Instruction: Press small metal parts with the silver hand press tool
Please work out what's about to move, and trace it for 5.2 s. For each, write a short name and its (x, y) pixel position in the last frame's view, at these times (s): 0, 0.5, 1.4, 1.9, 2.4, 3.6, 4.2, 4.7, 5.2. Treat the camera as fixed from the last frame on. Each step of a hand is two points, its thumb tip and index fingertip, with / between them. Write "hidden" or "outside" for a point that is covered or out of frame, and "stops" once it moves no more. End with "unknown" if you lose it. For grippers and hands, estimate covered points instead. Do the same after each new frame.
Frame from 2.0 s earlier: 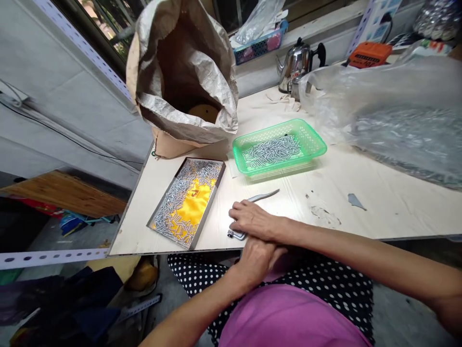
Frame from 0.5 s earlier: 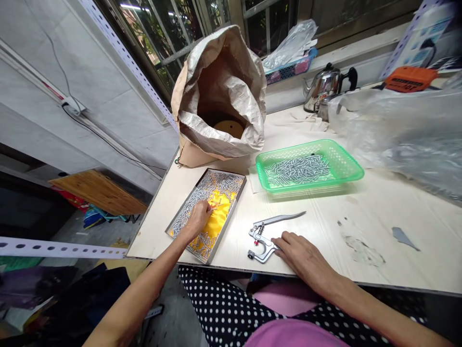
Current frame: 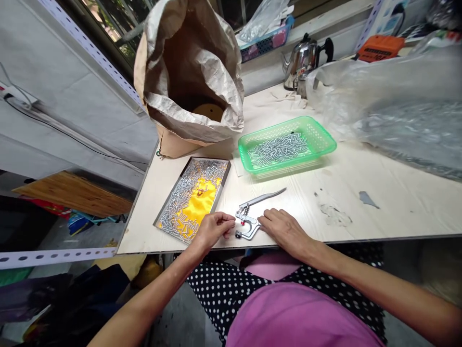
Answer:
silver hand press tool: (250, 220) (252, 219) (254, 222) (256, 222) (256, 222) (272, 215) (256, 225) stops
left hand: (237, 222)/(234, 222) (243, 226)/(240, 228) (249, 234)/(239, 231) (250, 234)/(239, 234) (249, 234)/(238, 235) (274, 219)/(270, 212) (242, 213)/(241, 219) (245, 216)/(240, 217) (240, 213)/(238, 217)
right hand: (262, 225)/(263, 228) (263, 224)/(263, 227) (264, 232)/(263, 229) (273, 232)/(262, 197) (271, 229)/(265, 204) (276, 216)/(277, 210) (280, 202)/(276, 204) stops

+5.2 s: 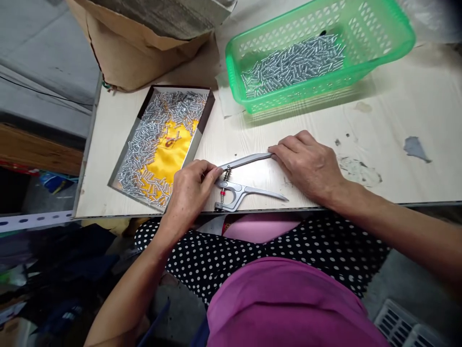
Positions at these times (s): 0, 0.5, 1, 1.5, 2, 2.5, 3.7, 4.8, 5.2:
silver hand press tool: (239, 185) (238, 186) (236, 185) (223, 187) (223, 185) (224, 185) (245, 179) stops
left hand: (220, 169)/(218, 175) (212, 169)/(211, 174) (219, 184)/(213, 193) (205, 191)/(205, 195) unknown
right hand: (280, 155)/(272, 153) (281, 154)/(273, 153) (279, 153)/(274, 156) (274, 151)/(270, 159) (277, 151)/(268, 158) (278, 153)/(268, 157) (276, 181)/(274, 183) (274, 188)/(273, 180) (272, 191)/(260, 143)

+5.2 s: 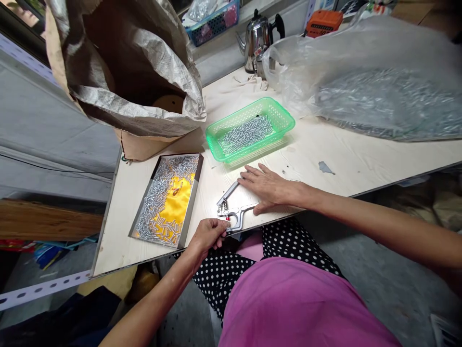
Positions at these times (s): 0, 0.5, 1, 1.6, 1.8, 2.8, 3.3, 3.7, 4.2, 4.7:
silver hand press tool: (235, 208) (235, 208) (249, 199) (251, 201) (235, 212) (227, 208) (231, 202) (232, 203) (226, 210) (228, 200)
left hand: (231, 221)/(226, 233) (227, 221)/(226, 233) (253, 211)/(250, 184) (254, 209)/(252, 194) (225, 205)/(224, 204) (215, 214)/(216, 218) (273, 235)/(263, 208) (273, 231)/(266, 216) (229, 233)/(230, 229) (235, 219)/(237, 218)
right hand: (254, 213)/(238, 182) (253, 210)/(250, 191) (264, 211)/(254, 188) (261, 210)/(259, 196) (258, 205)/(257, 189) (254, 186)/(253, 189) (251, 179)/(252, 180) (221, 215)/(223, 210) (215, 196)/(220, 194) (241, 199)/(244, 200)

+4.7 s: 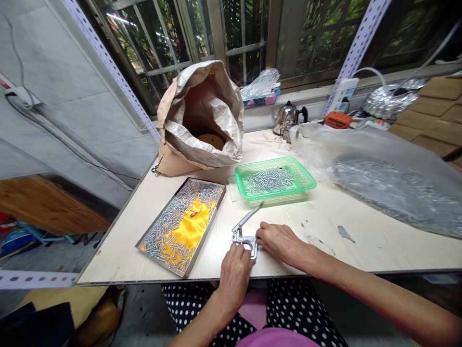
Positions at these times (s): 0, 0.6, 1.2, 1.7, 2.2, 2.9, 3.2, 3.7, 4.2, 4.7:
silver hand press tool: (247, 237) (247, 237) (251, 234) (249, 236) (250, 240) (250, 248) (251, 248) (266, 239) (269, 242) (246, 248)
right hand: (261, 240)/(262, 242) (266, 238)/(260, 243) (264, 237)/(260, 240) (263, 238)/(260, 242) (261, 242)/(260, 245) (269, 255)/(256, 225) (267, 250)/(262, 234) (277, 257)/(268, 226) (270, 243)/(274, 244) (273, 238)/(272, 233)

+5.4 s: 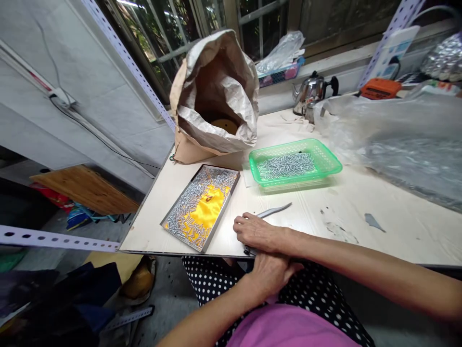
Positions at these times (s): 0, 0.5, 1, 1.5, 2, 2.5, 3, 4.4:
silver hand press tool: (258, 230) (259, 235) (261, 232) (261, 229) (261, 229) (263, 229) (264, 230) (279, 227)
left hand: (302, 270)/(296, 247) (207, 198)/(209, 200) (222, 203)/(224, 204) (237, 239)/(240, 238) (255, 236)/(248, 240) (254, 237)/(246, 245) (254, 242)/(250, 247) (284, 240)/(279, 221)
right hand: (240, 243)/(244, 243) (276, 162)/(275, 163) (278, 241)/(281, 245) (276, 240)/(279, 243) (279, 239)/(278, 242) (281, 238)/(280, 243) (275, 242)/(276, 227) (284, 239)/(283, 224)

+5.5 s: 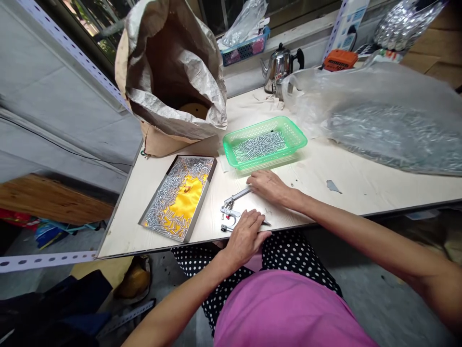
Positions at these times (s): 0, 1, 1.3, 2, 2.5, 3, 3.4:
left hand: (270, 233)/(269, 218) (188, 183)/(191, 184) (191, 179)/(194, 182) (218, 205)/(217, 206) (232, 218)/(226, 225) (235, 225)/(225, 231) (234, 225)/(225, 232)
right hand: (251, 188)/(249, 186) (210, 213)/(208, 215) (223, 173)/(215, 176) (256, 221)/(256, 220) (256, 215)/(255, 218) (254, 220)/(252, 211) (251, 218)/(244, 193)

